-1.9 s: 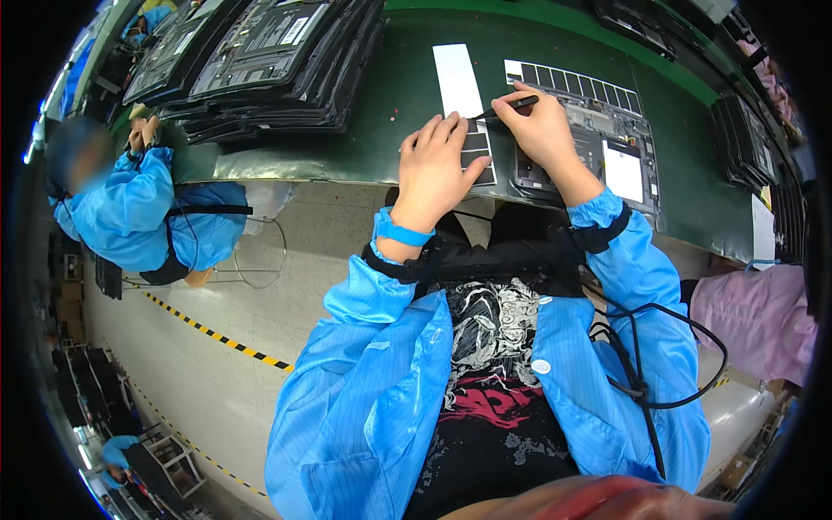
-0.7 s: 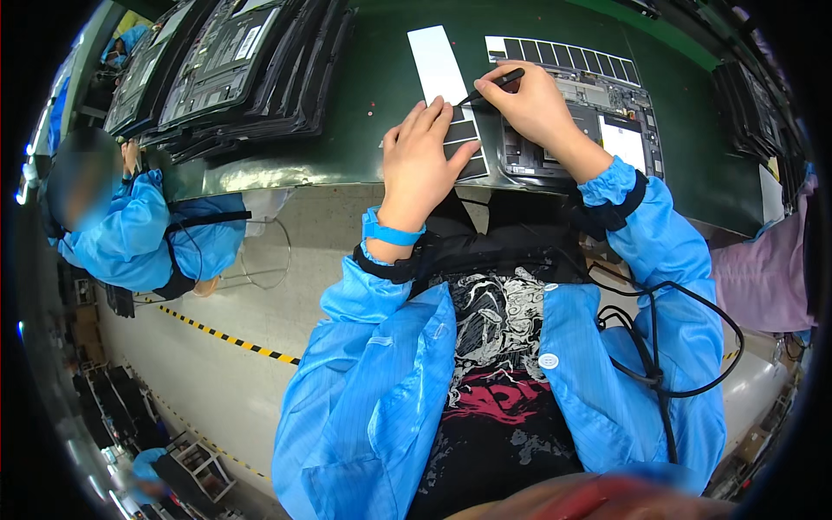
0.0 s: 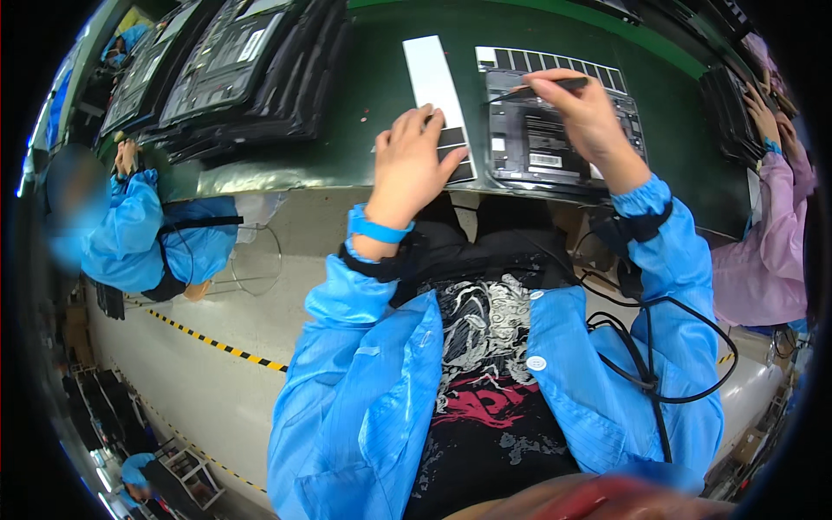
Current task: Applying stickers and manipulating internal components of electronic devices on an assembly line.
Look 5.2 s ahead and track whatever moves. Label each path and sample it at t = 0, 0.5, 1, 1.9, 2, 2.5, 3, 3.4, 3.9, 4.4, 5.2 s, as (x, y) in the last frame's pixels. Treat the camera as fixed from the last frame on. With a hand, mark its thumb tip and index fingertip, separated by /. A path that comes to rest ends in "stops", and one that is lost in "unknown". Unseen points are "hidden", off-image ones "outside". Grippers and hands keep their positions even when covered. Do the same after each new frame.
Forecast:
black tweezers: (539, 87) (635, 95) (634, 103) (629, 96) (634, 98) hidden hidden hidden hidden hidden hidden
open tablet chassis with battery: (562, 134) (562, 134) (562, 134) (562, 134) (562, 134) (562, 134) (624, 70) (611, 80) (612, 82) (616, 80) hidden
small black sticker: (493, 101) (603, 96) (605, 106) (598, 93) hidden hidden hidden hidden hidden hidden hidden
left hand: (456, 150)/(436, 116) (602, 168)/(604, 125) (599, 183)/(609, 155) (608, 185)/(614, 139) (607, 186)/(614, 135) (518, 154)/(495, 110) (548, 11)/(535, 3) outside outside outside outside
right hand: (539, 85)/(528, 77) (638, 89)/(624, 84) (635, 95)/(622, 96) (632, 91)/(620, 87) (636, 91)/(624, 86) (655, 136)/(646, 127) (673, 131)/(675, 113) (664, 134)/(672, 119) (666, 135)/(671, 119) (671, 134)/(676, 116) outside

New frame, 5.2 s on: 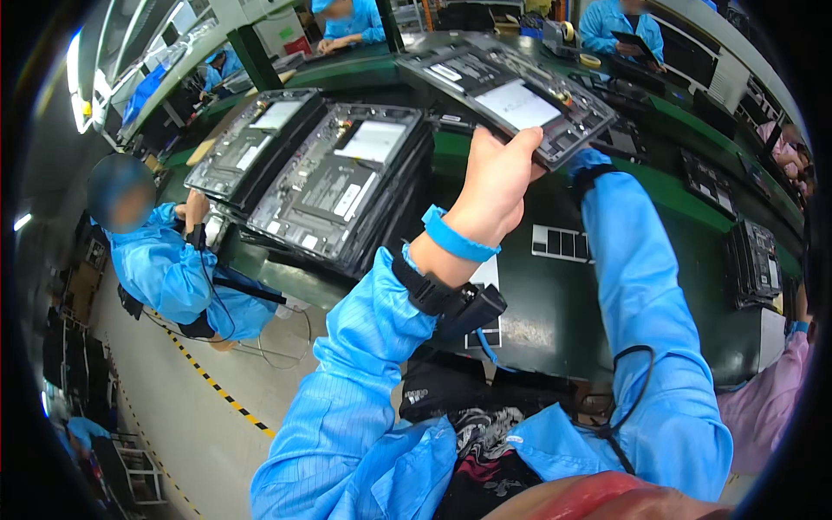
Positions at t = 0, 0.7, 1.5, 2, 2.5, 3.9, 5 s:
black tweezers: hidden hidden (587, 218) (577, 220) (574, 221) (619, 223) (643, 278)
open tablet chassis with battery: (507, 96) (615, 305) (587, 316) stops
black rectangular sticker: (554, 242) (554, 242) (554, 242) (554, 242) (555, 238) (587, 237) (617, 282)
left hand: (539, 127)/(538, 121) (497, 485)/(515, 466) (546, 265)/(541, 235) (544, 265)/(542, 240) (543, 265)/(539, 240) (543, 251)/(538, 237) (606, 271)/(590, 282)
right hand: (599, 141)/(585, 134) (680, 318)/(688, 287) (583, 205)/(575, 215) (568, 218)/(570, 219) (566, 217)/(564, 218) (613, 218)/(608, 217) (642, 269)/(636, 268)

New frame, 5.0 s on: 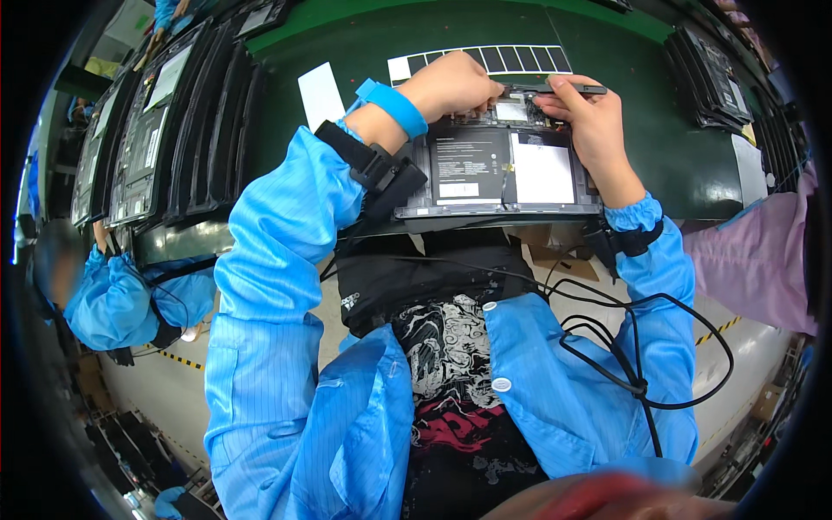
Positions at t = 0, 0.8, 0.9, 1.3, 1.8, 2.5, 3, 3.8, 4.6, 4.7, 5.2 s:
black tweezers: (562, 88) (556, 92) (556, 93) (595, 91) (376, 136) (371, 136) (369, 137) (371, 123) (378, 125) (377, 124) (539, 81)
small black sticker: hidden hidden hidden hidden (347, 164) (347, 164) (347, 164) (347, 164) (352, 156) (350, 155) (490, 91)
left hand: (506, 89)/(489, 107) (510, 93)/(482, 105) (508, 93)/(473, 101) (423, 102)/(399, 106) (362, 200)/(337, 172) (368, 197)/(340, 170) (367, 195)/(339, 167) (366, 185)/(331, 156) (371, 181)/(340, 155) (372, 179)/(341, 153) (419, 184)/(413, 148)
right hand: (555, 77)/(548, 78) (548, 83)/(542, 85) (547, 83)/(542, 86) (584, 79)/(570, 79) (364, 138)/(375, 128) (357, 139)/(366, 130) (359, 143)/(363, 135) (358, 131)/(370, 121) (364, 129)/(367, 122) (363, 127)/(364, 121) (528, 66)/(521, 66)

